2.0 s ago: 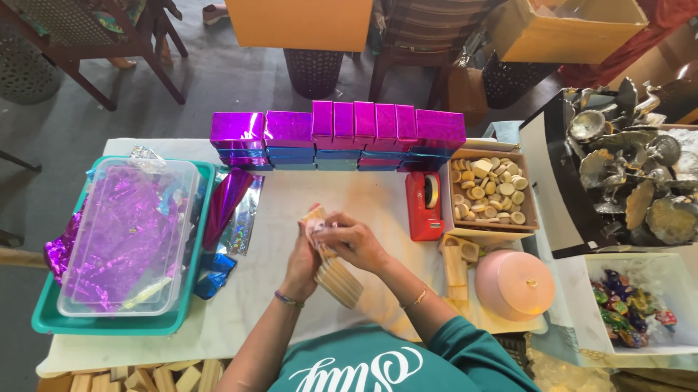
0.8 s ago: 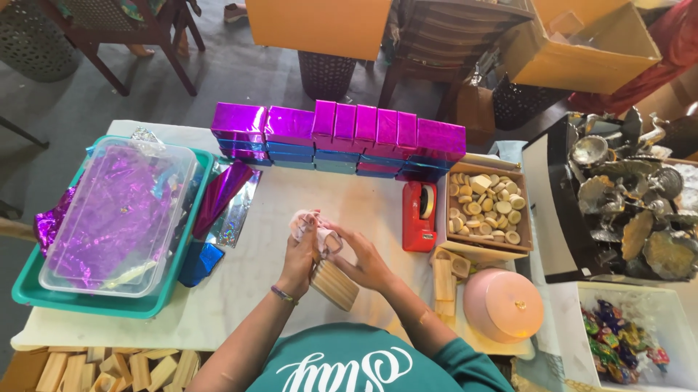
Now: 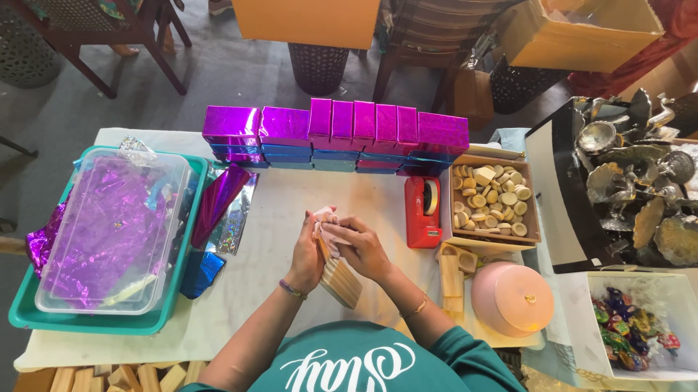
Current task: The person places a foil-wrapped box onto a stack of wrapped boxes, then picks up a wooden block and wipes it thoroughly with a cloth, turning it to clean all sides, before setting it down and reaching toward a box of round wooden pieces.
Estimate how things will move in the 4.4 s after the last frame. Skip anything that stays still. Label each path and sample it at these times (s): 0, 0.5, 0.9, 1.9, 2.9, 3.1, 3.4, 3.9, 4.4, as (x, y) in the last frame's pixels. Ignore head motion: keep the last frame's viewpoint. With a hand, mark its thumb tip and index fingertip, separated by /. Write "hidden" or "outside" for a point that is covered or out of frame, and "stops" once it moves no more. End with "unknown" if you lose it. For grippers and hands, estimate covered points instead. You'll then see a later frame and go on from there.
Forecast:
wooden box with swivel lid: (333, 267) (325, 246) (342, 256) (329, 251) (339, 264) (342, 262) (339, 259) stops
pale pink cloth: (327, 228) (334, 233) (345, 209) (337, 213) (343, 230) (348, 235) (350, 233) (353, 228) (355, 225)
left hand: (304, 212)/(334, 207) (301, 215)/(318, 202) (338, 231)/(336, 213) (335, 254)/(340, 242) (343, 270)/(350, 250) (345, 271)/(352, 256) (344, 268)/(352, 249) (345, 271)/(351, 249) (342, 268)/(349, 239)
right hand: (340, 241)/(326, 225) (335, 248)/(334, 230) (346, 214)/(347, 196) (348, 230)/(341, 209) (344, 216)/(355, 224) (345, 218)/(358, 226) (339, 222)/(352, 230) (353, 206)/(361, 218) (354, 197)/(359, 212)

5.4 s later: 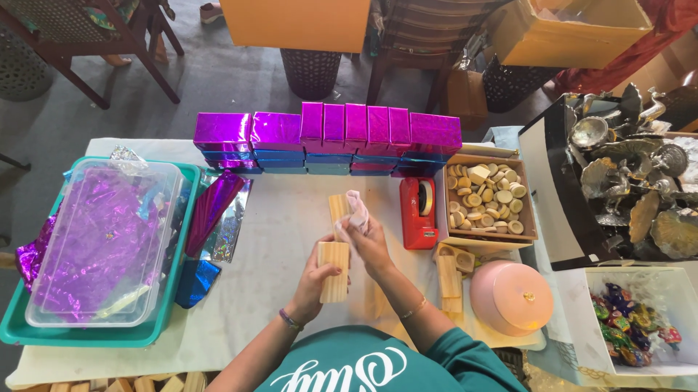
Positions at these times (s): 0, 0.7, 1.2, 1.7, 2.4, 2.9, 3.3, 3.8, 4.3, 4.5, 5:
wooden box with swivel lid: (334, 261) (341, 268) (341, 269) (344, 271) (330, 251) (313, 233) (321, 244) (316, 246) (312, 233) (324, 250) (330, 251)
pale pink cloth: (356, 213) (357, 215) (355, 215) (361, 220) (352, 227) (318, 236) (325, 227) (323, 228) (322, 235) (329, 222) (334, 218)
left hand: (337, 269)/(338, 235) (344, 277)/(348, 245) (345, 278)/(347, 247) (345, 278)/(348, 252) (329, 243)/(339, 243) (299, 230)/(308, 217) (303, 233)/(316, 217) (295, 231)/(314, 212) (296, 231)/(315, 214) (305, 237)/(323, 218) (309, 235)/(325, 214)
right hand: (346, 222)/(344, 216) (350, 210)/(351, 205) (344, 208)/(346, 209) (344, 235)/(350, 217) (345, 232)/(343, 216) (325, 259)/(326, 236) (329, 240)/(325, 228) (329, 241)/(322, 232) (325, 263)/(314, 248) (325, 243)/(321, 231) (330, 231)/(330, 214)

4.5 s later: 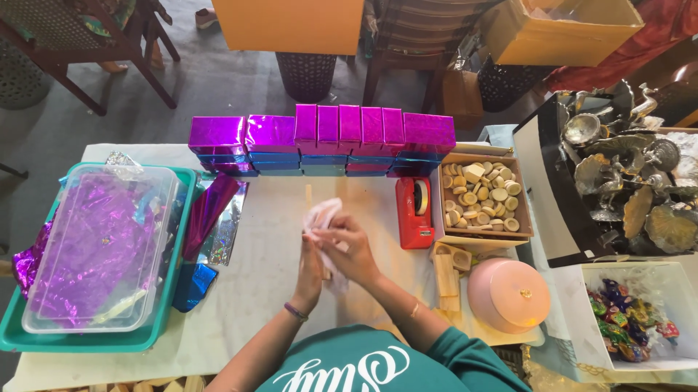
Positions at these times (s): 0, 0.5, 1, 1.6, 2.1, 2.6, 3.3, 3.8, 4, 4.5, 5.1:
wooden box with swivel lid: (320, 250) (325, 251) (323, 253) (318, 240) (323, 239) (310, 229) (307, 230) (320, 237) (323, 232) (330, 244) (334, 233)
pale pink cloth: (323, 222) (329, 218) (324, 222) (322, 217) (329, 230) (317, 255) (317, 236) (350, 230) (320, 239) (329, 234) (318, 250)
left hand: (299, 237)/(318, 218) (304, 236)/(320, 215) (306, 238)/(321, 218) (308, 233)/(319, 212) (313, 235)/(311, 216) (297, 230)/(303, 208) (310, 239)/(309, 214) (333, 257)/(303, 214) (332, 257)/(326, 227) (334, 259)/(330, 242) (332, 252)/(327, 229)
right hand: (320, 243)/(316, 231) (325, 231)/(325, 214) (323, 237)/(325, 212) (326, 238)/(331, 212) (327, 243)/(333, 221) (322, 265)/(317, 240) (320, 257)/(324, 227) (355, 222)/(351, 204) (322, 249)/(319, 230) (340, 241)/(334, 231) (319, 258)/(320, 252)

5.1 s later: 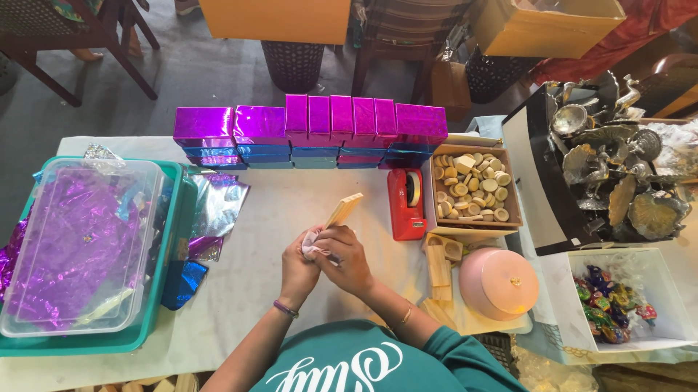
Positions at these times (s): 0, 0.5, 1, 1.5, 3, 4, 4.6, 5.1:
wooden box with swivel lid: (327, 228) (320, 234) (322, 235) (327, 229) (311, 242) (313, 246) (315, 253) (319, 250)
pale pink cloth: (312, 245) (322, 236) (338, 240) (317, 244) (348, 217) (336, 220) (335, 244) (341, 245)
left hand: (326, 247)/(320, 223) (326, 248)/(320, 229) (326, 246)/(315, 219) (326, 247)/(322, 225) (325, 251)/(321, 241) (323, 251)/(317, 237) (329, 261)/(325, 246) (326, 260)/(321, 246)
right hand: (313, 253)/(314, 246) (331, 239)/(324, 236) (335, 238)/(335, 229) (319, 256)/(318, 245) (319, 246)/(314, 226) (336, 231)/(332, 215) (337, 234)/(337, 229) (357, 209)/(343, 221)

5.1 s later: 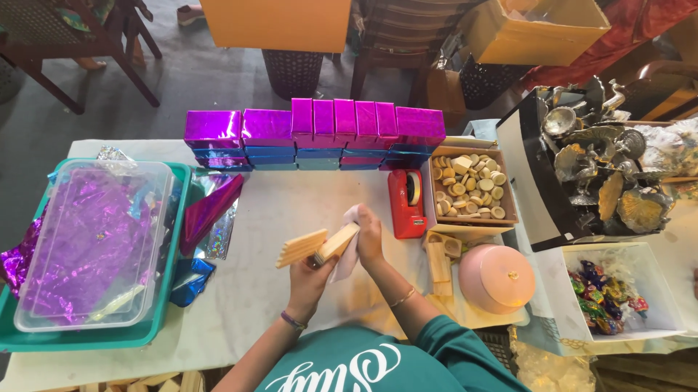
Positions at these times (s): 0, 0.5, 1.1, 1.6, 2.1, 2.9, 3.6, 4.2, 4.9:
wooden box with swivel lid: (327, 246) (306, 237) (308, 239) (319, 243) (308, 240) (304, 246) (308, 253) (309, 255) (290, 242)
pale pink cloth: (348, 242) (325, 233) (318, 226) (334, 236) (315, 236) (308, 233) (321, 245) (323, 248) (309, 224)
left hand: (335, 256)/(329, 242) (297, 235)/(309, 235) (306, 239)/(315, 234) (316, 241)/(322, 239) (313, 244)/(319, 241) (316, 245)/(321, 241) (317, 247)/(322, 241) (316, 249)/(319, 244) (300, 238)/(307, 232)
right hand: (363, 207)/(349, 219) (331, 218)/(330, 217) (324, 219)/(319, 202) (337, 214)/(333, 217) (310, 233)/(310, 221) (308, 238)/(307, 221) (317, 233)/(320, 228) (318, 232)/(325, 237) (315, 239)/(318, 231)

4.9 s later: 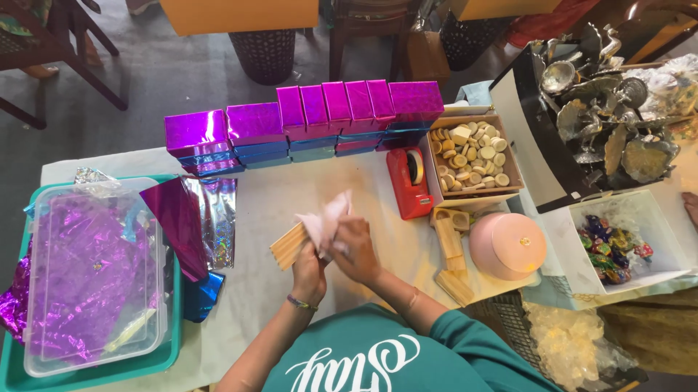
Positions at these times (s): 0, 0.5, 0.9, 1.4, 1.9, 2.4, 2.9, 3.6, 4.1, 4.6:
wooden box with swivel lid: (305, 242) (310, 240) (313, 243) (323, 246) (326, 246) (307, 239) (313, 247) (317, 247) (310, 233) (327, 235)
pale pink cloth: (326, 223) (335, 227) (329, 230) (340, 228) (348, 226) (337, 246) (321, 245) (324, 247) (323, 274) (335, 292)
left hand: (315, 236)/(321, 228) (321, 240)/(332, 234) (320, 237)/(329, 229) (324, 239)/(332, 231) (323, 238)/(331, 232) (291, 224)/(304, 221) (313, 221)/(317, 226) (322, 223)/(320, 224) (327, 225)/(312, 222) (345, 243)/(320, 235)
right hand: (334, 238)/(336, 229) (331, 241)/(327, 225) (329, 236)/(325, 218) (342, 209)/(333, 207) (347, 205)/(344, 221) (339, 232)/(341, 234) (328, 253)/(329, 249) (330, 249)/(323, 243) (324, 253)/(315, 246) (328, 253)/(317, 250)

